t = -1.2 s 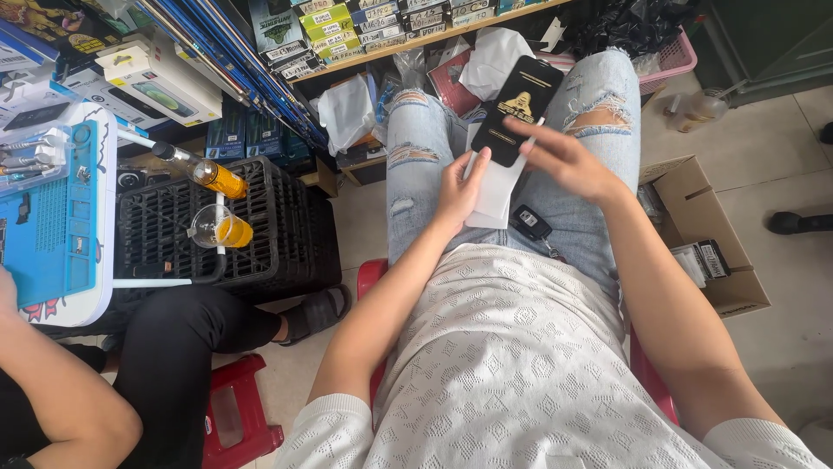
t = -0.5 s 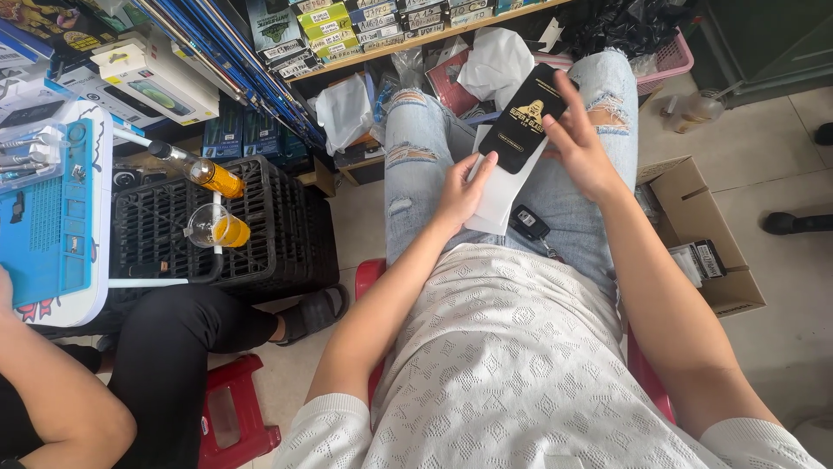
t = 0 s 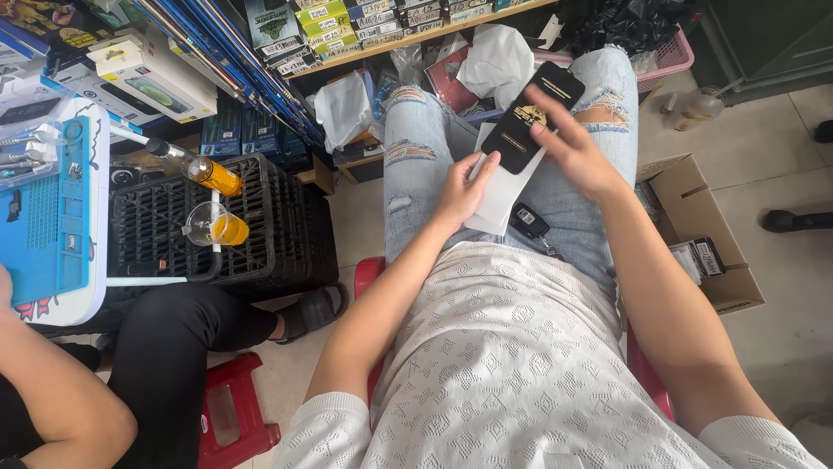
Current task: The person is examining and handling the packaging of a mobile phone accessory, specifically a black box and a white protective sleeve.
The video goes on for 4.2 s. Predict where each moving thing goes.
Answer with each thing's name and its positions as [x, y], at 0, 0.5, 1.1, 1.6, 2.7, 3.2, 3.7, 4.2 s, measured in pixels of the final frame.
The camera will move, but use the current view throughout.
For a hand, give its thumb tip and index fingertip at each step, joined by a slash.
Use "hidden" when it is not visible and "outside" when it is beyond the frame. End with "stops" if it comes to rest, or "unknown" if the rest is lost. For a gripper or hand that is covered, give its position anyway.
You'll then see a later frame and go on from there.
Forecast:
black screen protector with gold logo: [531, 116] [532, 119] [533, 120] [524, 111] [521, 114] [536, 112] [565, 91] [559, 89]
left hand: [496, 156]/[493, 179] [499, 156]/[496, 181] [499, 158]/[495, 184] [494, 150]/[496, 173] [494, 151]/[496, 175] [493, 153]/[505, 172] [492, 154]/[501, 157] [492, 154]/[499, 153]
right hand: [534, 127]/[527, 91] [512, 151]/[503, 113] [550, 113]/[562, 68] [511, 152]/[491, 144] [554, 111]/[562, 74] [554, 108]/[547, 102] [589, 93]/[589, 86] [578, 96]/[579, 81]

